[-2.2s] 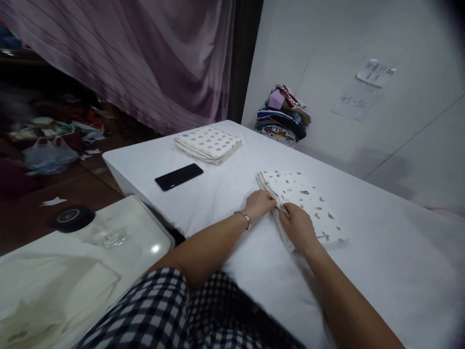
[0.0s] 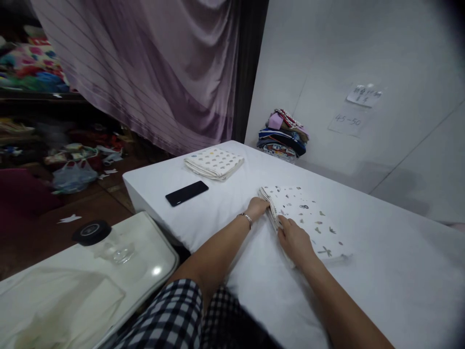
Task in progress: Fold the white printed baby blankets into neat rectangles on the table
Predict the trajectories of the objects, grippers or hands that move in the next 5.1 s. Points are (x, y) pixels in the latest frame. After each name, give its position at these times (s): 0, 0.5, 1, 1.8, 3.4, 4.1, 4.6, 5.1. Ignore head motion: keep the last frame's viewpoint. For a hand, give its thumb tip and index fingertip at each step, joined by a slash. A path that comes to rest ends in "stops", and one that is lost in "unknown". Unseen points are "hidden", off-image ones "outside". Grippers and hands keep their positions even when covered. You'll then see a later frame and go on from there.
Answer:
white baby blanket with small animal print: (302, 221) (304, 220) (303, 219) (301, 219) (303, 219) (302, 219) (304, 223) (330, 230)
right hand: (281, 228)/(279, 218) (281, 228)/(277, 218) (280, 229)/(275, 223) (277, 230)/(273, 227) (299, 240)/(301, 219) (295, 248)/(292, 226) (338, 234)/(345, 236) (362, 223)/(365, 220)

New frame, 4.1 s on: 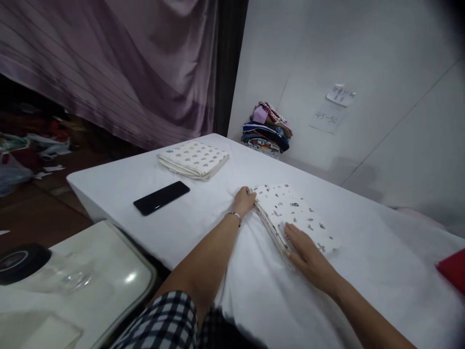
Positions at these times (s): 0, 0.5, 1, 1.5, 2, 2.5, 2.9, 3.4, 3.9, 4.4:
white baby blanket with small animal print: (292, 219) (292, 221) (316, 227) (316, 221) (315, 229) stops
left hand: (255, 193)/(251, 190) (255, 190)/(253, 191) (273, 220)/(269, 218) (279, 224)/(273, 223) (278, 223)/(274, 228) (273, 213)/(276, 213) (273, 206)/(276, 207) (274, 205)/(275, 209) (277, 207)/(278, 213) (278, 206)/(275, 210)
right hand: (287, 251)/(284, 227) (324, 230)/(328, 230) (342, 217)/(344, 213) (285, 214)/(285, 203) (290, 237)/(284, 220) (281, 231)/(280, 220) (290, 231)/(286, 218) (289, 230)/(286, 219) (288, 230)/(285, 219) (284, 224)/(283, 218)

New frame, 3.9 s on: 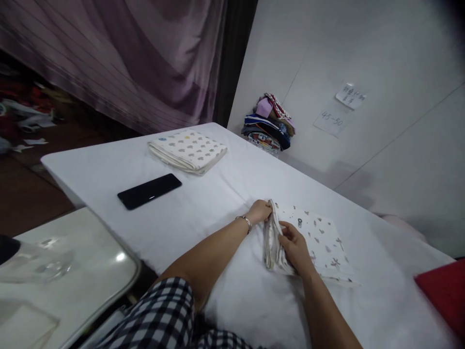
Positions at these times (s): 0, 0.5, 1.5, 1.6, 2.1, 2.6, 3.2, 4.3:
left hand: (271, 211)/(271, 216) (272, 209)/(268, 214) (269, 205)/(268, 209) (269, 205)/(268, 208) (272, 216)/(267, 216) (272, 216)/(266, 216) (270, 230)/(262, 231) (269, 230)/(263, 230)

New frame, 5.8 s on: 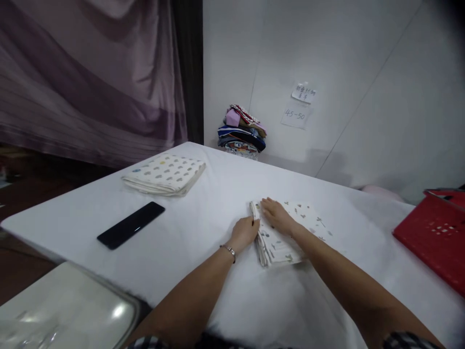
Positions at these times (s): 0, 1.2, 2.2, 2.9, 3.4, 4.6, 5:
white baby blanket with small animal print: (291, 229) (292, 229) (294, 231) (295, 231) (304, 246) (298, 240) (300, 242)
left hand: (258, 220)/(256, 227) (261, 220)/(254, 224) (267, 263)/(272, 265) (265, 250)/(258, 236) (274, 244)/(273, 222) (270, 221)/(259, 207) (269, 233)/(259, 227)

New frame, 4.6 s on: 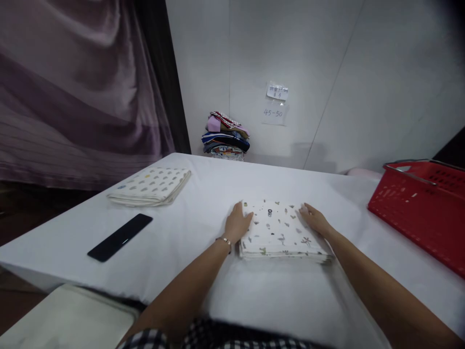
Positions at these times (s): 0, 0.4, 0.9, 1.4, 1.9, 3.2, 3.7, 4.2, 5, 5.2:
white baby blanket with small animal print: (280, 228) (282, 229) (269, 238) (270, 239) (264, 231) stops
left hand: (251, 214)/(242, 203) (252, 225)/(244, 222) (237, 219)/(228, 217) (232, 226)/(227, 217) (232, 205)/(229, 199) (224, 221)/(224, 222) (230, 230)/(228, 236) (228, 220)/(225, 226) (226, 214)/(224, 221) (224, 214)/(222, 218)
right hand: (299, 210)/(302, 204) (310, 227)/(315, 220) (304, 242)/(311, 224) (286, 222)/(288, 219) (287, 223)/(291, 224) (251, 250)/(249, 250) (242, 242)/(242, 245) (242, 243)/(241, 247) stops

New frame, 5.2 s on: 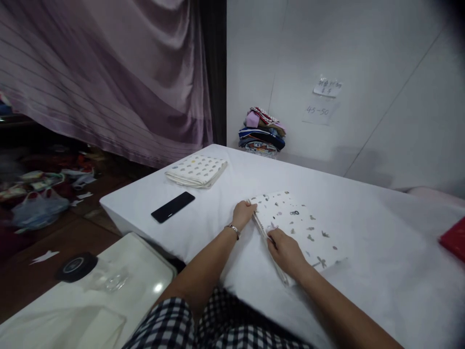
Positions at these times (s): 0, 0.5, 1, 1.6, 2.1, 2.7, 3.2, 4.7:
white baby blanket with small animal print: (293, 232) (292, 231) (291, 231) (305, 240) (289, 226) (288, 229) (285, 230) (289, 229)
right hand: (270, 240)/(268, 242) (280, 240)/(275, 243) (315, 226)/(321, 222) (329, 238)/(335, 236) (314, 238)/(317, 237) (268, 263)/(264, 252) (267, 255)/(261, 250) (329, 275)/(326, 253)

